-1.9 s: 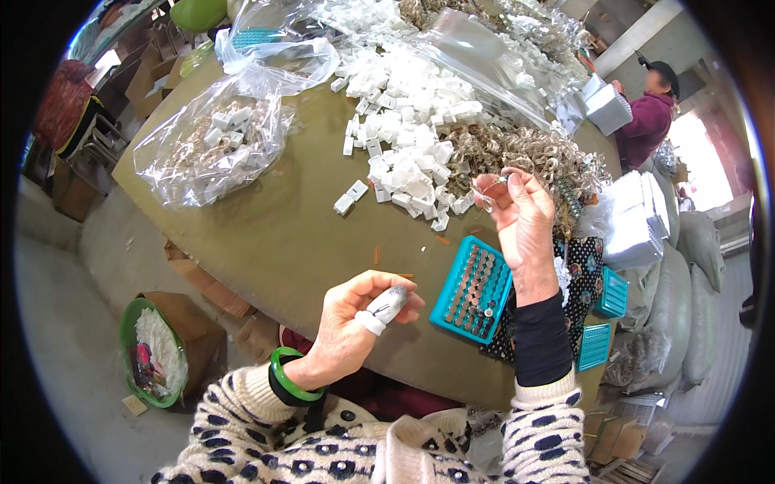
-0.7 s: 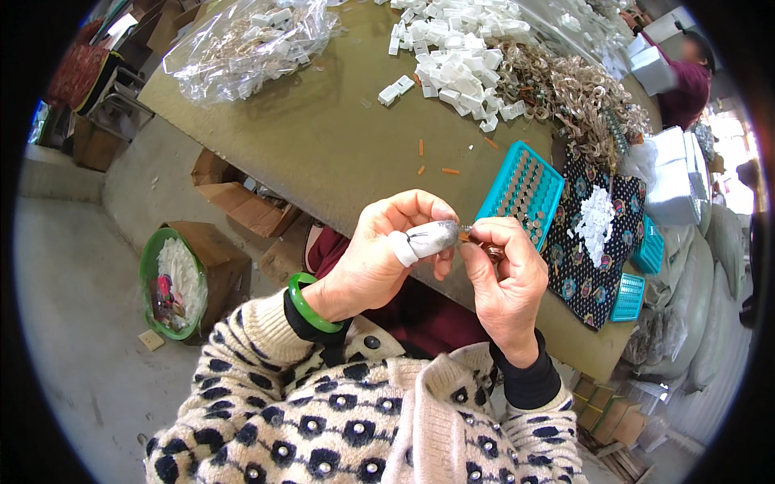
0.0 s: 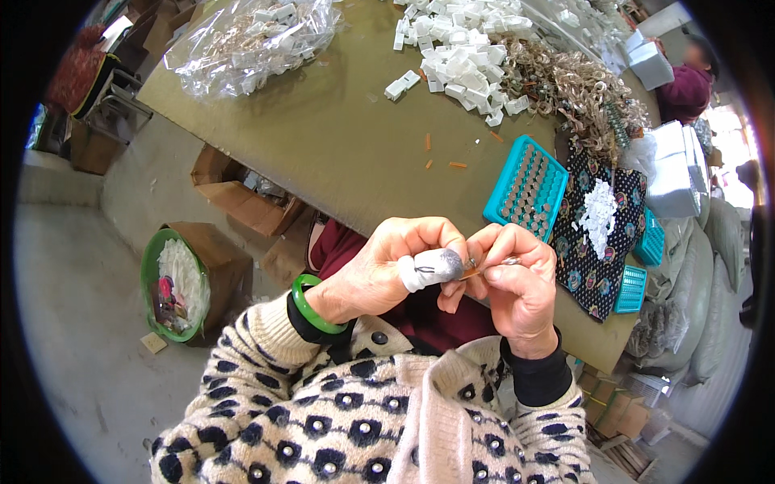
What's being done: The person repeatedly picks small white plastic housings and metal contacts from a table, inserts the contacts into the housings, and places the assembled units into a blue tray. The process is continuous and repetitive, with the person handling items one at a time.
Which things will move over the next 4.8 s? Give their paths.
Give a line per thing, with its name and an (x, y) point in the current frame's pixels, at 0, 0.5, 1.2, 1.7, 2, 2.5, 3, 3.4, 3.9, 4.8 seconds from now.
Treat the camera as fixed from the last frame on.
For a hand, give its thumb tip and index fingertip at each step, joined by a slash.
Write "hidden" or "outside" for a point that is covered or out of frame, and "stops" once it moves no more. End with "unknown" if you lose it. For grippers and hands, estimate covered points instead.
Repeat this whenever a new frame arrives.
coiled wire light with metal contact: (487, 265) (473, 253) (491, 232) (488, 225) (486, 236) (471, 239) (478, 229) (483, 229) (477, 241) (460, 258)
white hinged plastic housing: (402, 83) (402, 83) (413, 83) (471, 205) (467, 210) (464, 210) (471, 203) (471, 200) (470, 209) (462, 218)
left hand: (459, 259)/(450, 273) (450, 254)/(451, 262) (388, 88)/(402, 73) (448, 220)/(463, 198) (447, 232)/(459, 203) (449, 244)/(453, 212) (464, 226)/(456, 203) (461, 206)/(466, 201) (467, 225)/(462, 192) (464, 233)/(461, 222)
right hand: (491, 265)/(491, 268) (473, 264)/(480, 244) (498, 241)/(499, 234) (496, 230)/(502, 227) (496, 234)/(497, 232) (481, 238)/(478, 235) (484, 245)/(486, 232) (490, 226)/(502, 219) (479, 249)/(489, 234) (542, 210)/(547, 208)

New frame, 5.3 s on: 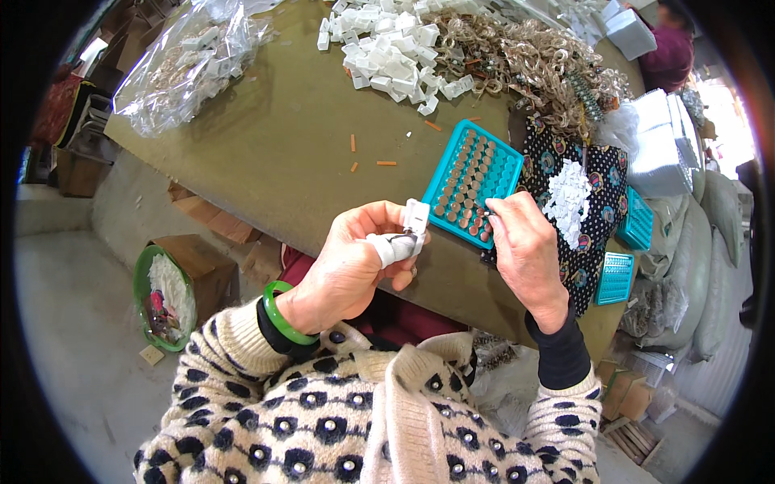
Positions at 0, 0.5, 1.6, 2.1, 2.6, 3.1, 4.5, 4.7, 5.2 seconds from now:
coiled wire light with metal contact: hidden hidden (422, 271) (439, 276) (430, 286) (403, 300) (408, 314) (406, 323) hidden
white hinged plastic housing: (415, 224) (439, 211) (430, 226) (455, 225) (456, 221) (442, 233) (421, 276) (411, 275) (428, 254)
small stack of button batteries: hidden (480, 212) hidden (491, 230) (453, 235) (435, 248) hidden hidden hidden
left hand: (416, 241)/(415, 229) (432, 240)/(440, 208) (423, 240)/(429, 226) (431, 236)/(452, 217) (431, 237)/(444, 220) (419, 259)/(430, 241) (402, 259)/(401, 258) (400, 256)/(403, 253) (412, 253)/(425, 232)
right hand: (496, 219)/(493, 208) (489, 218)/(492, 213) (501, 225)/(498, 203) (496, 234)/(500, 225) (459, 238)/(467, 229) (444, 252)/(451, 221) (403, 277)/(410, 244) (407, 276)/(414, 242) (533, 215)/(535, 208)

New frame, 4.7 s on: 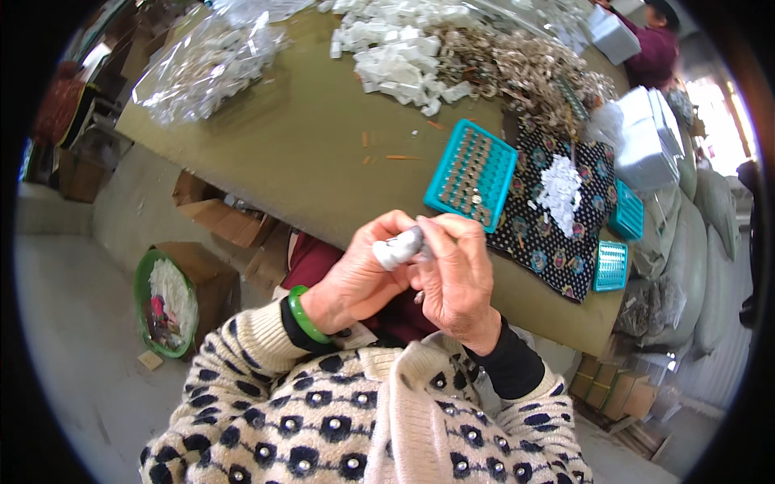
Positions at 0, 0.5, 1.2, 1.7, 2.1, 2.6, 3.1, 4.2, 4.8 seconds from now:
white hinged plastic housing: (423, 250) (436, 233) (439, 235) (423, 231) (421, 227) (420, 210) hidden (359, 180) (369, 232)
small white plastic tab: hidden hidden (456, 235) (434, 229) hidden hidden hidden hidden hidden
coiled wire light with metal contact: hidden hidden hidden hidden hidden (457, 66) (465, 92) (405, 185) (426, 213)
left hand: (413, 232)/(414, 232) (422, 231)/(433, 214) (423, 225)/(439, 210) (409, 221)/(424, 210) (412, 224)/(420, 211) (411, 207)/(420, 201) (414, 207)/(425, 207) (392, 194)/(397, 174) (381, 195)/(389, 199)
right hand: (418, 254)/(425, 218) (529, 208)/(530, 200) (457, 236)/(463, 233) (435, 232)/(442, 227) (431, 223)/(429, 218) (457, 66)/(458, 60) (469, 92)/(468, 89) (392, 198)/(401, 168) (411, 212)/(412, 188)

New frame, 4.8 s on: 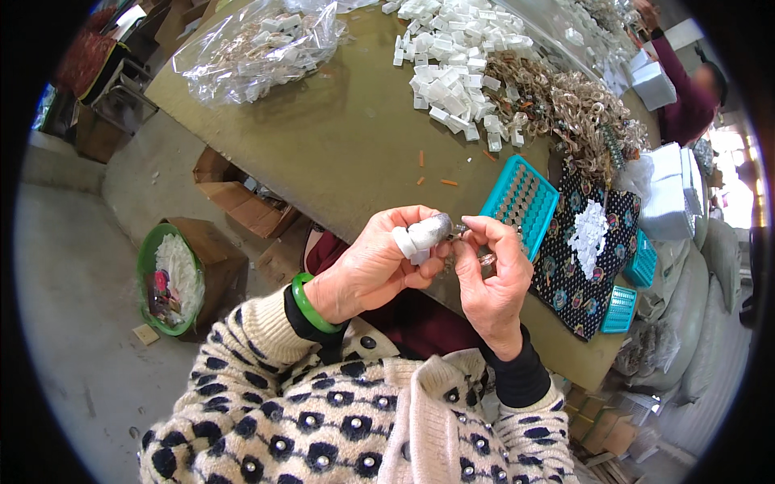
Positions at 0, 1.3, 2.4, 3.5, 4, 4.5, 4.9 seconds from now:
coiled wire light with metal contact: (477, 247) (477, 263) (485, 264) (453, 243) (481, 264) (489, 256) (468, 242)
white hinged plastic housing: hidden hidden (455, 131) (440, 209) (453, 220) (450, 209) (456, 207)
left hand: (438, 223)/(442, 226) (444, 231)/(447, 248) (441, 151)/(449, 137) (437, 238)/(432, 218) (453, 234)/(448, 220) (445, 220)/(453, 204) (451, 225)/(455, 200)
right hand: (460, 242)/(468, 220) (459, 255)/(469, 249) (489, 239)/(487, 233) (462, 241)/(461, 234) (472, 242)/(476, 240) (467, 239)/(471, 247) (476, 244)/(477, 231)

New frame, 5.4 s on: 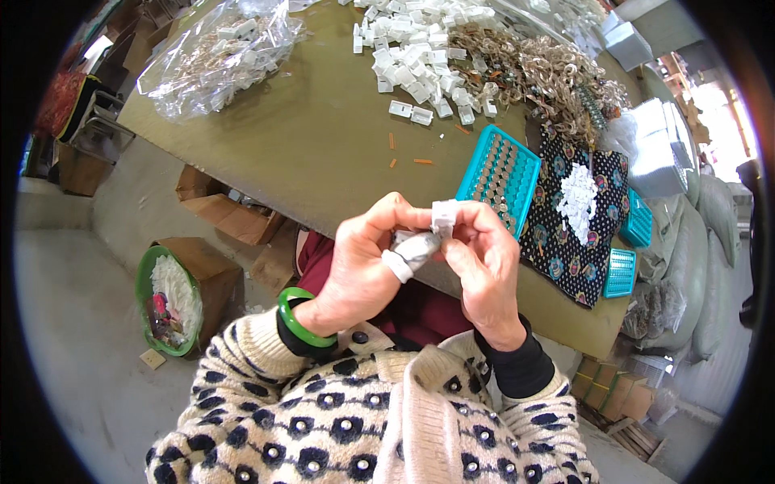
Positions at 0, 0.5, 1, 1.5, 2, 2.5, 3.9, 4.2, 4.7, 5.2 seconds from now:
white hinged plastic housing: hidden hidden hidden hidden hidden (435, 235) (451, 237) (449, 238) (438, 239) hidden
coiled wire light with metal contact: (427, 255) (408, 289) (429, 283) (445, 263) (444, 268) hidden (460, 275) (455, 278) (443, 280) (455, 272)
white hinged plastic housing: (443, 219) (432, 230) (437, 231) (452, 217) (456, 213) (463, 218) (476, 224) (478, 225) (469, 227) (464, 211)
small stack of button batteries: hidden hidden hidden hidden (510, 221) (484, 233) (475, 236) (472, 238) (465, 241) (462, 226)
left hand: (435, 241)/(435, 220) (434, 244)/(431, 235) (446, 243)/(436, 235) (453, 227)/(451, 216) (447, 231)/(454, 211) (459, 245)/(458, 218) (468, 243)/(468, 217) (472, 247)/(472, 224) (461, 246)/(464, 231) (447, 226)/(459, 208)
right hand: (443, 246)/(445, 227) (502, 202)/(506, 200) (508, 203)/(508, 198) (514, 199)/(517, 197) (517, 225)/(518, 220) (488, 240)/(495, 232) (488, 246)/(494, 230) (482, 238)/(487, 231) (500, 236)/(499, 229) (503, 216)/(505, 205)

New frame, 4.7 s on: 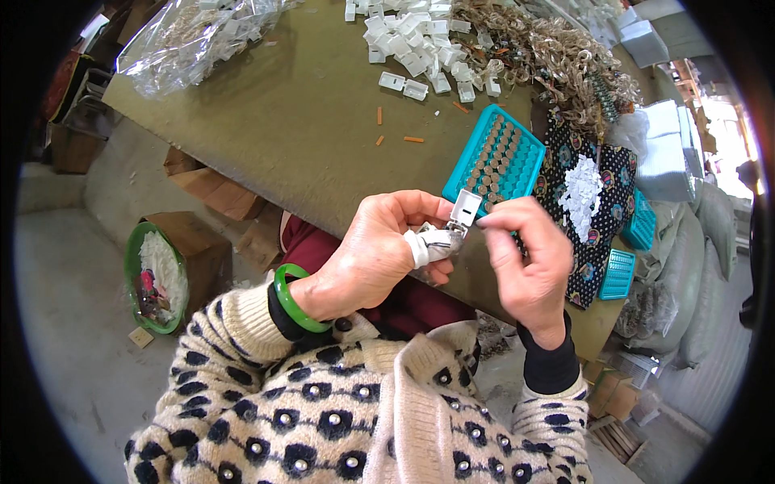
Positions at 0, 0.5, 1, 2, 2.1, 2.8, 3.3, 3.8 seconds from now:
coiled wire light with metal contact: (429, 273) (441, 267) (452, 257) (437, 279) (431, 277) (430, 281) hidden hidden
white hinged plastic housing: (461, 217) (456, 200) (464, 198) (468, 224) (462, 221) (448, 224) (453, 230) (453, 252)
small stack of button batteries: (455, 231) (453, 216) hidden hidden hidden hidden hidden hidden
single button battery: hidden (496, 197) (478, 213) (456, 238) hidden hidden hidden hidden
left hand: (451, 237)/(455, 220) (436, 216)/(452, 195) (440, 210)/(455, 194) (432, 242)/(445, 230) (428, 240)/(436, 225) (414, 227)/(427, 217) (426, 225)/(429, 214) (439, 237)/(431, 239)
right hand: (495, 229)/(494, 221) (500, 205)/(503, 194) (478, 219)/(489, 207) (462, 238)/(479, 209) (452, 237)/(467, 195) (467, 222)/(472, 204) (444, 240)/(452, 214) (435, 249)/(453, 227)

